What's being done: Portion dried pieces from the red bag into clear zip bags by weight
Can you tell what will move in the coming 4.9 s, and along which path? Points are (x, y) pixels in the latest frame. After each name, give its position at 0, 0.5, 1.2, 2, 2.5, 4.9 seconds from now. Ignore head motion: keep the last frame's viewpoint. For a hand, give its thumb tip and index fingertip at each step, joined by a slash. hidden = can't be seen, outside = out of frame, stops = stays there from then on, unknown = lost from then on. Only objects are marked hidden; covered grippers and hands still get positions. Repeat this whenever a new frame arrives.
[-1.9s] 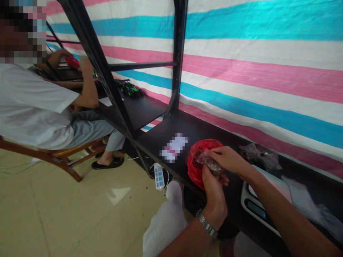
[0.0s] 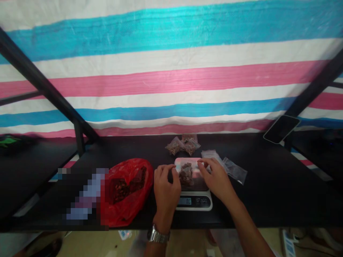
clear zip bag of dried pieces: (186, 174) (186, 174) (186, 174) (186, 174) (156, 176) (152, 180)
left hand: (173, 169)/(176, 168) (156, 177)/(160, 175) (157, 177)/(163, 172) (135, 218)/(134, 205) (137, 203)/(144, 191) (148, 182)/(170, 176)
right hand: (200, 162)/(197, 163) (216, 152)/(212, 155) (205, 157)/(201, 159) (193, 163)/(191, 162) (159, 161)/(158, 160) (148, 175)/(147, 172)

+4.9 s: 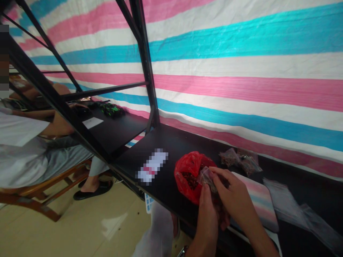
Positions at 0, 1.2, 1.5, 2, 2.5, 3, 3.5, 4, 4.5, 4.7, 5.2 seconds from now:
clear zip bag of dried pieces: (208, 180) (257, 195) (257, 195) (257, 195) (257, 195) (253, 187) (240, 188) (243, 191) (248, 193) (245, 195) (246, 199)
left hand: (207, 180)/(223, 186) (230, 177)/(235, 181) (228, 177)/(233, 183) (224, 177)/(228, 184) (225, 177)/(228, 185) (236, 181)/(236, 176) (238, 180)/(238, 183) (239, 181)/(240, 184) (243, 183)/(246, 187) (242, 183)/(245, 188) (246, 187)/(248, 190)
right hand: (213, 174)/(207, 170) (293, 186)/(282, 182) (316, 192)/(302, 186) (301, 187)/(288, 182) (272, 180)/(265, 181) (271, 180)/(264, 183) (256, 182)/(251, 182) (257, 184)/(254, 186) (263, 187)/(262, 191) (257, 184)/(255, 187) (255, 186)/(255, 192)

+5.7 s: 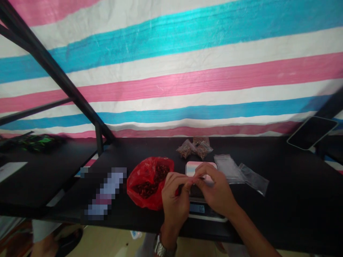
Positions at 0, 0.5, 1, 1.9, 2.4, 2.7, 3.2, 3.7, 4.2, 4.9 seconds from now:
clear zip bag of dried pieces: (195, 188) (200, 148) (198, 151) stops
clear zip bag: hidden hidden (230, 166) (205, 177) (199, 184) (205, 194) (215, 197) (205, 202) (156, 198) (138, 198)
left hand: (191, 180)/(192, 180) (173, 177)/(175, 166) (179, 178)/(185, 177) (196, 191)/(194, 190) (180, 198)/(184, 188) (199, 216)/(193, 188) (211, 211)/(206, 188) (196, 212)/(196, 192) (144, 208)/(142, 187) (128, 195)/(135, 182)
right hand: (193, 174)/(196, 181) (208, 139)/(207, 139) (233, 150)/(232, 152) (193, 190)/(196, 198) (194, 186)/(200, 183) (190, 199)/(199, 195) (198, 205)/(204, 200) (189, 211)/(198, 213) (167, 177)/(163, 181) (160, 176)/(156, 167)

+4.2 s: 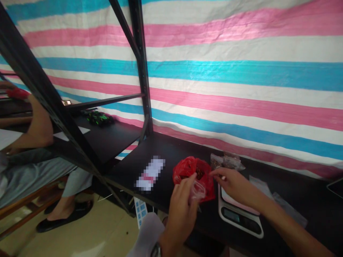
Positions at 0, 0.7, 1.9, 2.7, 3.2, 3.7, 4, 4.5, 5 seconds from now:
clear zip bag: (197, 191) (177, 186) (173, 180) (172, 185) (171, 188) (174, 187) (176, 187) (180, 188) (186, 187)
small clear plastic cup: hidden hidden (192, 178) (197, 180) (204, 172) (197, 180) (199, 180) (198, 181) (208, 175)
left hand: (194, 194)/(197, 176) (180, 179)/(178, 171) (174, 169)/(176, 167) unknown
right hand: (215, 176)/(207, 178) (197, 174)/(195, 165) (190, 178)/(192, 181) (195, 185)/(193, 183) (200, 174)/(198, 174) (196, 185)/(196, 186) (198, 183)/(196, 186) (197, 182)/(194, 184) (210, 172)/(203, 175)

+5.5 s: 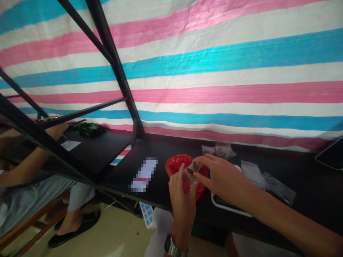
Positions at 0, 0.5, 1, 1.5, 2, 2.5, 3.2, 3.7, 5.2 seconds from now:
clear zip bag: (188, 181) (189, 184) (187, 182) (185, 181) (160, 183) (171, 184) (167, 179) (165, 181) (171, 181)
left hand: (192, 179)/(183, 165) (195, 180)/(184, 164) (194, 178)/(186, 166) (192, 179)/(181, 166) (163, 173)/(162, 173) (167, 169)/(172, 168) (164, 166)/(170, 166) (160, 170)/(168, 167) (166, 169)/(175, 166)
right hand: (195, 172)/(191, 166) (195, 177)/(190, 169) (194, 176)/(188, 167) (194, 169)/(188, 156) (190, 173)/(191, 169) (186, 175)/(184, 174) (186, 168)/(189, 168) (193, 168)/(194, 165) (192, 174)/(193, 178)

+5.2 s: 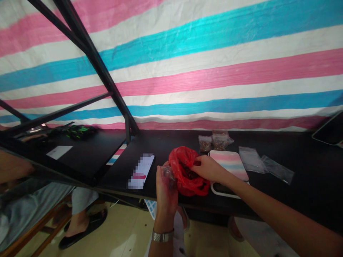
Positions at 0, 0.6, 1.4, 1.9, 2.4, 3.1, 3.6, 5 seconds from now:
clear zip bag: (168, 175) (166, 181) (187, 176) (164, 180) (197, 217) (173, 198) (168, 196) (164, 203)
small clear plastic cup: (196, 164) (201, 162) (191, 163) (195, 164) (196, 165) (184, 168) (184, 170) (193, 169)
red plastic bag of dried pieces: (188, 171) (188, 171) (188, 171) (188, 171) (188, 171) (176, 167) (176, 168) (179, 171)
left hand: (162, 164)/(171, 160) (175, 175)/(162, 164) (193, 171)/(182, 159) (170, 174)/(160, 167) (198, 208)/(195, 199) (164, 184)/(170, 180) (158, 185)/(164, 179) (156, 196)/(158, 189)
right hand: (190, 166)/(191, 170) (203, 158)/(198, 164) (194, 168)/(186, 155) (195, 166)/(194, 162) (198, 167)/(197, 165) (184, 171)/(184, 168) (183, 173)/(183, 170) (192, 169)/(191, 166)

